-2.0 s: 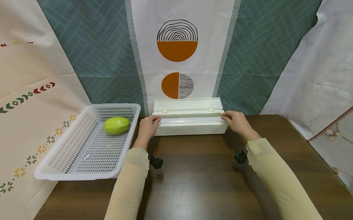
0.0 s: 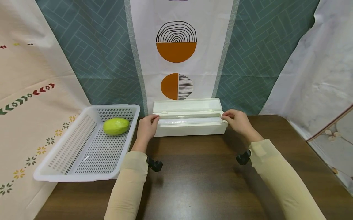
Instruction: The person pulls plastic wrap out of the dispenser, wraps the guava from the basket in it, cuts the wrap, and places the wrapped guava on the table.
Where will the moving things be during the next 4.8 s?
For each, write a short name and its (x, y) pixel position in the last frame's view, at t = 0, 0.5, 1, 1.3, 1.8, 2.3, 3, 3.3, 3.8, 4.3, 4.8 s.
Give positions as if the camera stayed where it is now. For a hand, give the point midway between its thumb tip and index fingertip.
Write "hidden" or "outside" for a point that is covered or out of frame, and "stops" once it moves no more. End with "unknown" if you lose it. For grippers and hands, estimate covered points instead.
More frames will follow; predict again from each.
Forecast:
right hand: (221, 117) (221, 116) (222, 115) (222, 115) (223, 115) (223, 115) (223, 113) (223, 112) (223, 111) stops

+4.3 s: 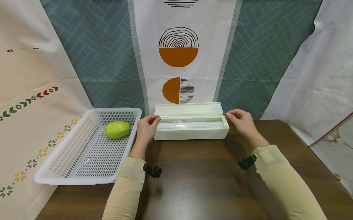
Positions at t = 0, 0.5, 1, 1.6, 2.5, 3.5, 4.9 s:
right hand: (225, 114) (225, 114) (226, 113) (227, 113) (227, 111) (228, 110) (230, 108)

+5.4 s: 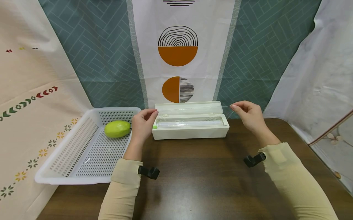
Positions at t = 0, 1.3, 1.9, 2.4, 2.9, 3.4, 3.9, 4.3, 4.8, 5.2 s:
left hand: (156, 112) (155, 110) (154, 109) (153, 108) (153, 107) (153, 107) stops
right hand: (230, 107) (234, 105) (234, 103) (235, 102) (236, 102) (237, 101) (238, 100) (239, 99) (240, 98) (242, 97)

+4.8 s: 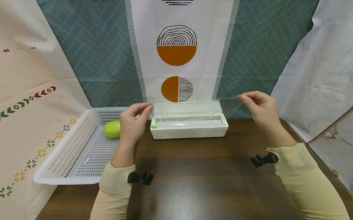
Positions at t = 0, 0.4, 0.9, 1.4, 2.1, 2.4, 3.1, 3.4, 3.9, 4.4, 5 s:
clear plastic wrap: (193, 111) (193, 111) (193, 110) (194, 110) (194, 112) (195, 115) (197, 128) (196, 133) (195, 135) (194, 139) (194, 145)
left hand: (150, 106) (149, 106) (149, 106) (148, 106) (148, 110) (149, 114) (152, 123) (154, 129) (155, 134) (159, 140) (162, 152)
right hand: (239, 98) (240, 97) (242, 96) (245, 96) (248, 98) (247, 102) (242, 116) (240, 123) (237, 128) (234, 136) (232, 148)

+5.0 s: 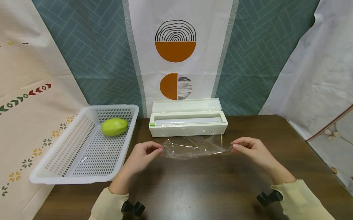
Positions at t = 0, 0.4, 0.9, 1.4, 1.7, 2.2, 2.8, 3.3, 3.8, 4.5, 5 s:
clear plastic wrap: (193, 144) (192, 146) (192, 150) (192, 153) (192, 154) (192, 155) (192, 156) (192, 156) (192, 156) (192, 156) hidden
left hand: (161, 150) (161, 155) (161, 164) (160, 176) (159, 179) (161, 174) (161, 158) (151, 147) (140, 136) (133, 121) (125, 112)
right hand: (232, 146) (230, 155) (230, 165) (232, 173) stops

